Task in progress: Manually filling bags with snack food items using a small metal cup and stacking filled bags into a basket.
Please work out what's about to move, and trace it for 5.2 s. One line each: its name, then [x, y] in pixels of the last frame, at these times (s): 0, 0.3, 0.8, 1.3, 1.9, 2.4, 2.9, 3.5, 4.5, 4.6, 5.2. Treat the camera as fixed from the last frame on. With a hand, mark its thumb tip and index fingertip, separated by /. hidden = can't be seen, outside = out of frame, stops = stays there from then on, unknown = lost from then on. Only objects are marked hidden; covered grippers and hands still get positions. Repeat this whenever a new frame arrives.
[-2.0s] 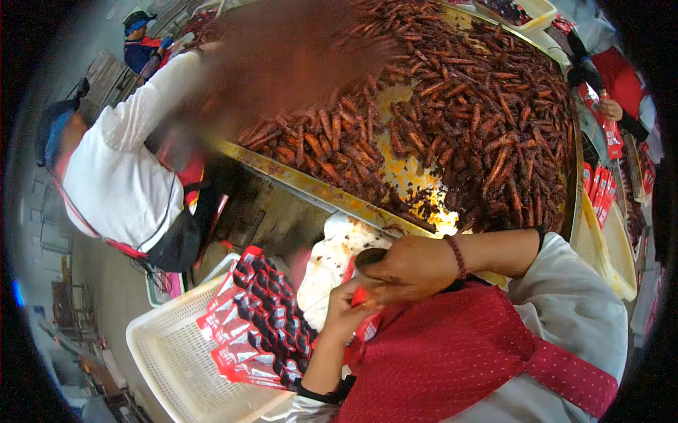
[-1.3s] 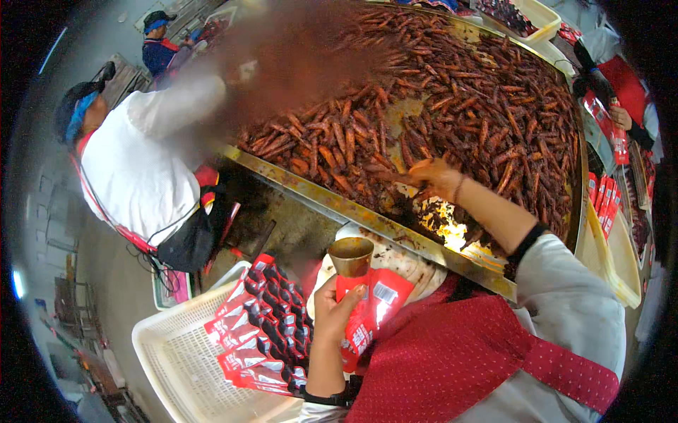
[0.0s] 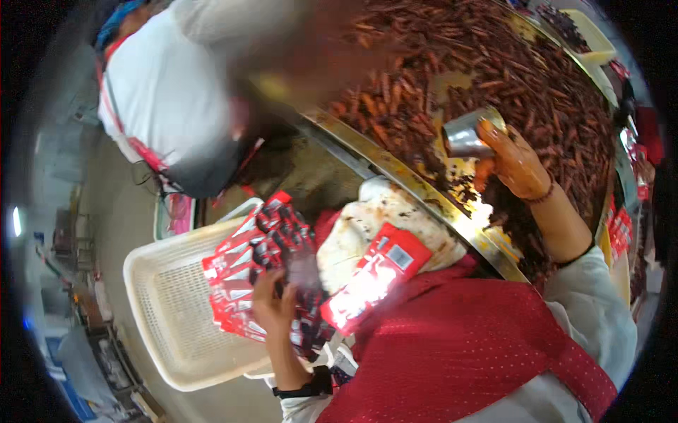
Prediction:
small metal funnel cup: [471, 133] [486, 141] [449, 199] [409, 227] [411, 202] [430, 218] [476, 137] [467, 173] [399, 225] [396, 217] [450, 218]
red snack bag: [375, 278] [385, 268] [383, 271] [392, 285] [379, 258] [382, 261] [239, 306] [239, 306] [239, 306] [239, 306] hidden
red snack bag: hidden hidden hidden hidden [384, 286] [384, 286] [384, 286] [385, 272] [393, 274] [388, 269] [386, 265]
left hand: [295, 276]/[286, 266] [376, 253]/[367, 251] [384, 267]/[383, 264] [407, 261]/[406, 243] [404, 231]/[405, 218] [409, 252]/[406, 223] [294, 275]/[278, 265] [395, 283]/[393, 276] [397, 256]/[395, 235] [397, 249]/[396, 231] [433, 248]/[428, 215]
right hand: [492, 129]/[474, 136] [499, 133]/[477, 148] [458, 179]/[438, 199] [423, 237]/[421, 233] [499, 139]/[496, 146] [432, 255]/[442, 231] [485, 137]/[462, 144] [478, 165]/[460, 180] [437, 134]/[434, 120] [452, 127]/[447, 121] [459, 265]/[469, 236]

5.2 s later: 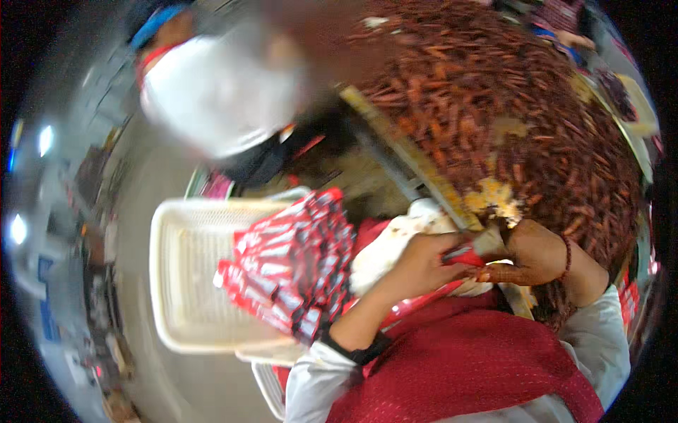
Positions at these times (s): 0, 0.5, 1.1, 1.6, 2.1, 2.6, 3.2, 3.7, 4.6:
small metal funnel cup: [487, 244] [503, 195] [513, 201] [479, 246] [426, 242] [448, 226] [466, 244] [494, 203] [478, 241]
red snack bag: [440, 266] [260, 281] hidden hidden hidden hidden hidden hidden hidden
red snack bag: [418, 302] [418, 302] [406, 288] [398, 289] [386, 297] [394, 285] [434, 255] hidden hidden
red snack bag: hidden hidden hidden hidden [418, 290] [418, 290] [418, 290] [418, 290] [404, 289]
sauce-coated snack stick: hidden hidden hidden hidden [462, 176] [496, 173] hidden hidden hidden
left hand: [467, 269]/[469, 239] [302, 278]/[292, 270] [421, 283]/[414, 273] [430, 278]/[425, 266] [435, 273]/[433, 252] [447, 254]/[448, 242] [442, 270]/[443, 238] [391, 258]/[383, 242] [434, 271]/[431, 253]
right hand: [488, 285]/[499, 264] [514, 193]/[498, 188] [523, 199]/[509, 211] [483, 238]/[476, 262] [463, 175]/[470, 181] [493, 193]/[483, 185] [461, 271]/[460, 258] [498, 211]/[491, 214] [485, 239]/[472, 250]

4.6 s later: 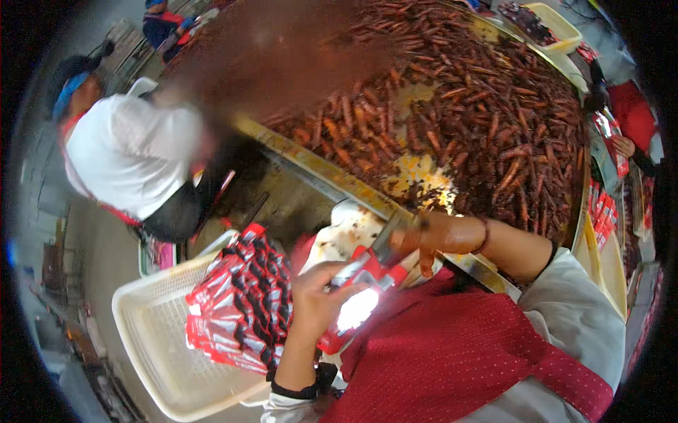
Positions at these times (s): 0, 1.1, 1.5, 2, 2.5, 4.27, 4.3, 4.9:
small metal funnel cup: [392, 240] [382, 216] [380, 257] [405, 199] [412, 206] [374, 222] [378, 221] [397, 227]
red snack bag: [356, 296] [361, 269] [374, 267] hidden hidden hidden hidden hidden
red snack bag: hidden hidden [335, 322] [335, 322] [344, 290] [352, 287] [357, 286] [302, 316]
left hand: [362, 281]/[352, 264] [382, 252]/[381, 233] [369, 288]/[360, 255] [305, 278]/[297, 267] [374, 290]/[367, 287] [374, 260]/[373, 254] [376, 258]/[375, 252] [386, 265]/[371, 232]
right hand: [395, 239]/[393, 249] [405, 211]/[393, 181] [381, 290]/[382, 273] [408, 207]/[408, 210] [414, 210]/[412, 225] [432, 134]/[427, 129] [438, 127]/[432, 122] [410, 228]/[386, 190]

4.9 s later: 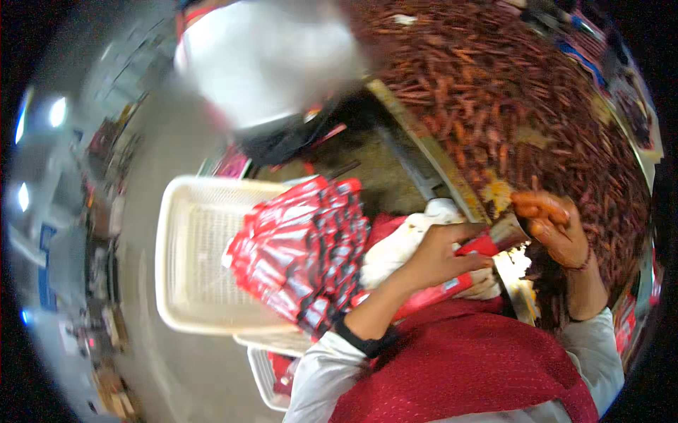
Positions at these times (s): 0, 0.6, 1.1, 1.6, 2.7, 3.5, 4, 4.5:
small metal funnel cup: [506, 233] [509, 210] [536, 190] [535, 199] [546, 214] [513, 240] [443, 231] [458, 214]
red snack bag: [464, 257] [352, 248] [288, 231] hidden hidden hidden hidden hidden
red snack bag: [442, 291] [442, 291] [442, 291] [442, 291] [444, 280] [471, 273] [449, 263] [453, 257]
sauce-coated snack stick: hidden hidden hidden hidden hidden hidden [485, 167] [518, 185]
left hand: [485, 260]/[482, 228] [382, 242]/[407, 220] [285, 240]/[272, 231] [278, 277]/[277, 275] [438, 286]/[431, 270] [458, 273]/[462, 261] [443, 256]/[443, 236] [453, 243]/[455, 233]
right hand: [526, 234]/[517, 198] [513, 232]/[496, 213] [543, 194]/[532, 183] [543, 195]/[531, 191] [558, 207]/[541, 212] [511, 259]/[504, 261] [480, 177]/[486, 180] [531, 195]/[531, 195]

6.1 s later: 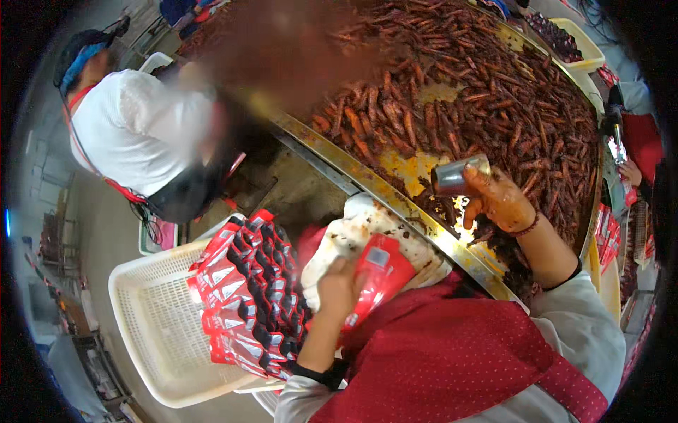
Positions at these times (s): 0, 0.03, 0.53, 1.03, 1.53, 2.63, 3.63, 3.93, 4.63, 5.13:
small metal funnel cup: [461, 176] [459, 179] [425, 233] [355, 227] [407, 207] [455, 165] [433, 231] [387, 245] [397, 207] [390, 255]
red snack bag: [371, 277] [372, 278] [365, 292] [356, 289] [367, 270] hidden hidden hidden hidden hidden
red snack bag: hidden hidden hidden [398, 274] [398, 274] [365, 289] [379, 284] [372, 292] [373, 262] [341, 286]
sauce-coated snack stick: hidden hidden hidden [403, 137] [460, 176] hidden hidden hidden hidden hidden
left hand: [368, 271]/[363, 260] [372, 274]/[367, 262] [366, 275]/[362, 263] [371, 261]/[364, 245] [401, 244]/[401, 232] [358, 284]/[349, 281] [398, 276]/[398, 261] [389, 276]/[386, 252] [399, 240]/[397, 220] [352, 295]/[354, 258]
right hand: [471, 166]/[452, 176] [468, 169]/[450, 180] [425, 230]/[433, 259] [401, 149]/[410, 146] [484, 173]/[469, 158] [463, 172]/[447, 179] [430, 262]/[456, 255] [418, 238]/[400, 231] [436, 131]/[436, 134] [393, 284]/[383, 262]

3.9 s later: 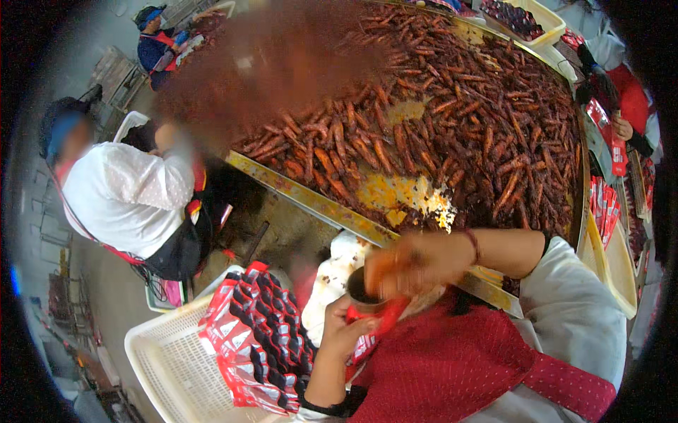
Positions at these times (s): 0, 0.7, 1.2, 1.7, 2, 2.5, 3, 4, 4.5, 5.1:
small metal funnel cup: [367, 290] [374, 248] [366, 305] [381, 208] [378, 213] [466, 169] [473, 187] [342, 283] [381, 246] [341, 314]
red snack bag: [363, 331] [360, 304] [330, 332] hidden hidden hidden hidden hidden hidden hidden
red snack bag: hidden [379, 318] [379, 318] [379, 318] [365, 328] [370, 326] [369, 317] [344, 338] [351, 308] [354, 309]
sauce-coated snack stick: hidden hidden hidden hidden hidden hidden hidden [408, 143] [429, 211] hidden
left hand: [377, 314]/[371, 292] [381, 280]/[376, 260] [342, 339]/[336, 308] [304, 341]/[288, 330] [348, 335]/[337, 323] [364, 317]/[358, 320] [392, 322]/[389, 313] [359, 314]/[351, 294] [381, 282]/[379, 270] [333, 342]/[322, 315]
right hand: [387, 288]/[375, 278] [397, 170]/[399, 171] [372, 331]/[363, 309] [387, 202]/[380, 206] [380, 205]/[368, 215] [481, 156]/[460, 165] [484, 173]/[460, 185] [409, 166]/[419, 158] [473, 181]/[454, 186] [360, 344]/[345, 321]

